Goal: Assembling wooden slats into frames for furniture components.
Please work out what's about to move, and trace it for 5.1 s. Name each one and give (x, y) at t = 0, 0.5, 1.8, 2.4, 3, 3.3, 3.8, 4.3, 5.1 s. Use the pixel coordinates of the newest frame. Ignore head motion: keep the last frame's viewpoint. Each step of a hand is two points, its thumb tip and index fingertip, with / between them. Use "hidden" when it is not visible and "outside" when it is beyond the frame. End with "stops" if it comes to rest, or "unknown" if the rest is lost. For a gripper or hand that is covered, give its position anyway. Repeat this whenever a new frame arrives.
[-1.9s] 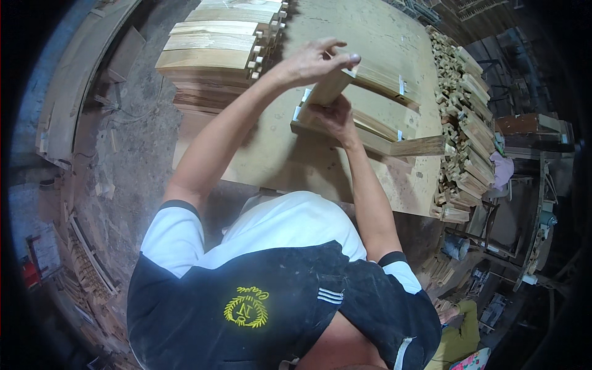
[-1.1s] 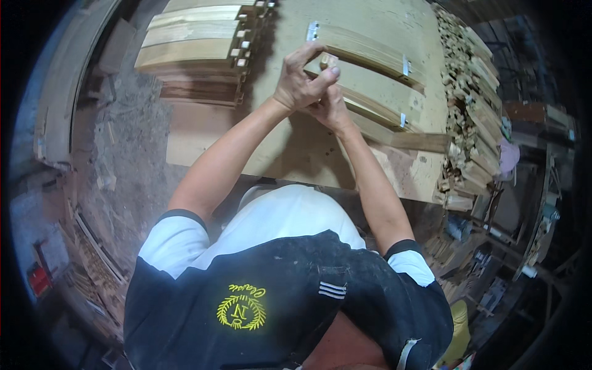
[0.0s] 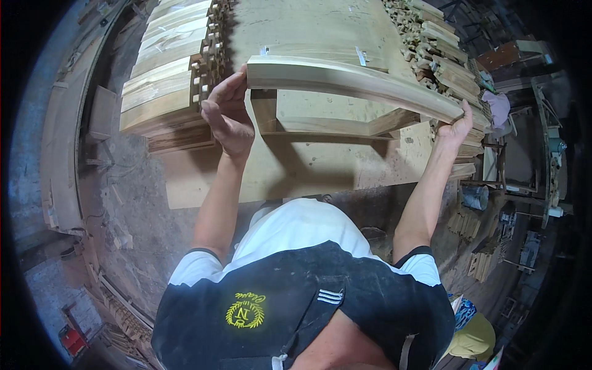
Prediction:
long mortised wooden rail: (324, 128) (324, 128) (324, 128) (345, 125) (326, 10) outside stops
long mortised wooden rail: (356, 81) (354, 87) (384, 84) (381, 99) (331, 26) (322, 9) stops
wide tenoned wooden slat: (265, 109) (265, 109) hidden hidden (259, 14) outside stops
narrow tenoned wooden crosspiece: (393, 121) (393, 121) (397, 111) (406, 121) (361, 20) outside stops
long mortised wooden rail: (334, 66) (334, 66) (334, 66) (334, 66) (334, 66) (334, 66) (335, 126) (330, 135) (334, 125)
long mortised wooden rail: (319, 52) (319, 52) (319, 52) (319, 52) (319, 52) (319, 52) (335, 113) (330, 120) (321, 107)
left hand: (202, 102)/(238, 69) (247, 75)/(249, 59) (404, 105)/(372, 83) (422, 102)/(374, 94) (353, 30)/(330, 22) (349, 49)/(332, 29) (350, 137)/(346, 99) (264, 135)/(253, 136) (263, 93)/(252, 97)
right hand: (467, 102)/(460, 97) (458, 99)/(457, 93) (384, 112)/(400, 90) (380, 117)/(389, 107) (390, 107)/(397, 99) (395, 137)/(397, 134) (397, 143)/(400, 139) (387, 145)/(388, 142) (389, 117)/(390, 119)

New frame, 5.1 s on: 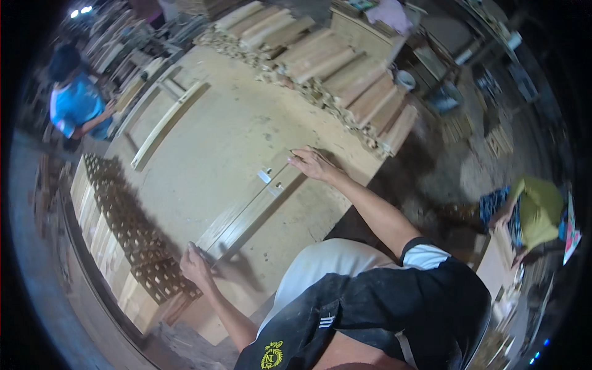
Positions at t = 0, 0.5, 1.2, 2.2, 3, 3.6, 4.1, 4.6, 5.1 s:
long mortised wooden rail: (256, 215) (244, 224) stops
narrow tenoned wooden crosspiece: hidden hidden (263, 129) (265, 171) (267, 169) (267, 186) stops
wide tenoned wooden slat: hidden hidden hidden hidden hidden (181, 307) (181, 306) (178, 322) (187, 240)
left hand: (190, 244)/(190, 247) (304, 89)/(281, 80) (256, 121)/(245, 125) (249, 140)/(247, 144) (267, 154)/(258, 157) (188, 293)/(190, 311) (190, 289)/(183, 298) (205, 317)/(195, 325) (199, 290)/(191, 285)
right hand: (290, 161)/(296, 154) (356, 185)/(360, 174) (348, 182)/(345, 164) (270, 174)/(262, 166) (279, 176)/(269, 173) (307, 210)/(301, 198) (235, 270)/(222, 261) (229, 295)/(208, 281) (193, 250)/(184, 235)

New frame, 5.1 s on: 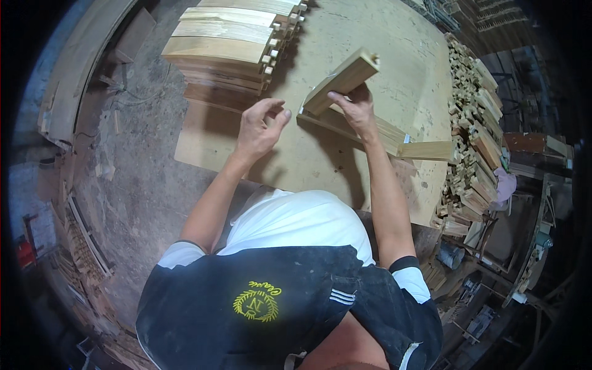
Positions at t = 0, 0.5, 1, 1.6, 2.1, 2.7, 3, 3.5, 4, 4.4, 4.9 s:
long mortised wooden rail: (348, 133) (348, 133) (348, 133) (348, 133) (348, 133) (348, 133) (348, 133) (348, 133) (363, 128) (390, 46) (403, 10)
long mortised wooden rail: (381, 130) (381, 130) (381, 130) (378, 113) (430, 117) (451, 131) (462, 146) (484, 185) (417, 229) (433, 111) (435, 120)
narrow tenoned wooden crosspiece: (426, 151) (426, 151) (426, 151) (426, 151) (426, 151) (426, 151) (426, 151) (426, 151) (400, 173) (412, 81) (421, 36)
wide tenoned wooden slat: (339, 83) (336, 93) (310, 104) (310, 104) (310, 104) (310, 104) (310, 104) (310, 104) (295, 125) (338, 34) (368, 3)
left hand: (292, 115)/(285, 101) (349, 82)/(344, 72) (291, 71)/(303, 75) (301, 59)/(313, 76) (293, 62)/(323, 52) (323, 77)/(325, 60) (320, 72)/(323, 54) (435, 113)/(402, 86) (352, 209)/(338, 185) (387, 89)/(378, 74) (389, 210)/(397, 201)
right hand: (332, 94)/(342, 78) (322, 118)/(335, 86) (394, 169)/(397, 166) (436, 143)/(430, 143) (486, 161)/(482, 158) (477, 163)/(477, 160) (472, 152)/(472, 151) (469, 150)/(465, 151) (426, 220)/(426, 212) (407, 224)/(410, 221) (379, 221)/(382, 219)

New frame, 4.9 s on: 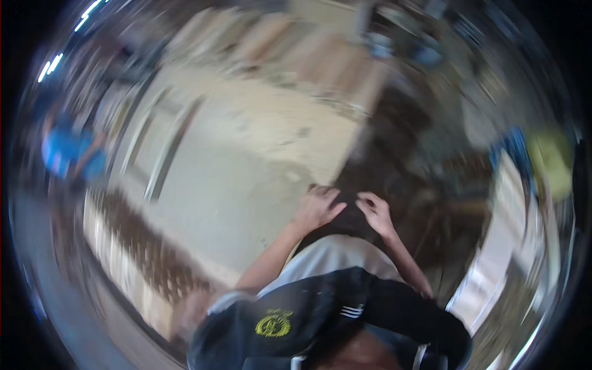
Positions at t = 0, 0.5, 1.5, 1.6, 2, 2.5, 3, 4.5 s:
taped bundle of wooden rails: (481, 289) (481, 289) (481, 289) (481, 289) (474, 323) (427, 310) (403, 308) (241, 184)
left hand: (344, 205)/(338, 191) (298, 209)/(299, 204) (459, 230)/(458, 231) (459, 231)/(458, 233) (454, 234)/(454, 238) (426, 269)/(426, 255) (398, 275)/(387, 243) (214, 223)/(196, 217)
right hand: (359, 203)/(360, 197) (347, 214)/(348, 209) (404, 347)/(408, 344) (407, 344)/(412, 341) (418, 349)/(422, 338) (423, 343)/(430, 345) (459, 307)/(448, 290) (337, 177)/(335, 179)

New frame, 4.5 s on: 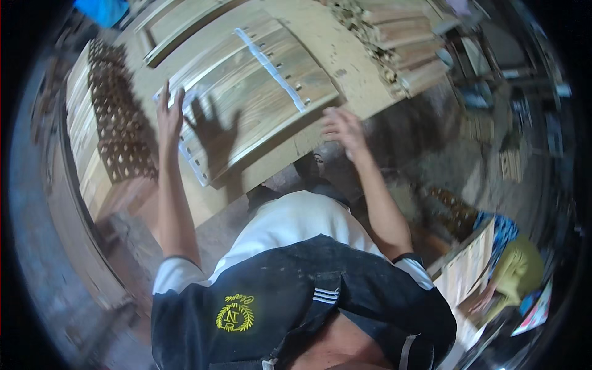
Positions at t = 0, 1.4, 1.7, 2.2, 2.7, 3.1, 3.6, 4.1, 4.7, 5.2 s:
long mortised wooden rail: hidden (253, 157) (225, 126) (228, 148) stops
wide tenoned slat with a grey streak: hidden hidden hidden (141, 200) (140, 207) (174, 224) (181, 206) (170, 184) (163, 168) (179, 171)
left hand: (180, 93)/(166, 83) (182, 204)/(184, 192) (171, 157)/(166, 152) (161, 174)/(144, 207) (154, 200)/(143, 219) (194, 229)/(180, 221) (210, 230)/(182, 202) (138, 206)/(148, 187) (152, 153)/(142, 154) (166, 173)/(149, 169)
right hand: (327, 110)/(323, 113) (347, 90)/(345, 100) (332, 61)/(327, 68) (340, 56)/(337, 59) (336, 52)/(329, 55) (308, 66)/(300, 65) (205, 186)/(196, 165) (185, 184)/(178, 155) (204, 179)/(190, 160) (219, 178)/(202, 172)

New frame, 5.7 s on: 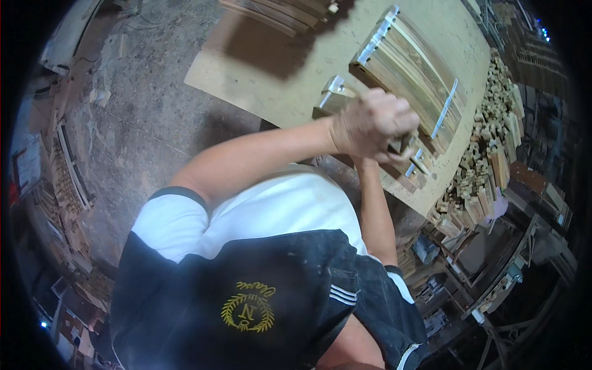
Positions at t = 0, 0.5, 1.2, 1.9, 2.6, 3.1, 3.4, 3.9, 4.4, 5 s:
wide tenoned slat with a grey streak: (388, 141) (358, 69) (381, 98) (368, 102) (389, 103) (371, 102) (367, 102) (372, 95) (363, 98) (388, 100)
left hand: (408, 148)/(405, 127) (394, 67)/(378, 49) (319, 68)/(321, 79) (318, 54)/(334, 63) (279, 58)/(297, 66) (284, 64)/(301, 71) (304, 62)/(317, 69) (375, 99)/(397, 73) (322, 108)/(328, 79) (352, 67)/(361, 68)
right hand: (343, 125)/(357, 107) (340, 123)/(363, 99) (393, 109)/(404, 96) (365, 116)/(394, 95) (405, 107)/(413, 101) (378, 117)/(402, 106) (366, 118)/(385, 109) (371, 95)/(388, 73) (397, 142)/(418, 131) (380, 103)/(413, 92)

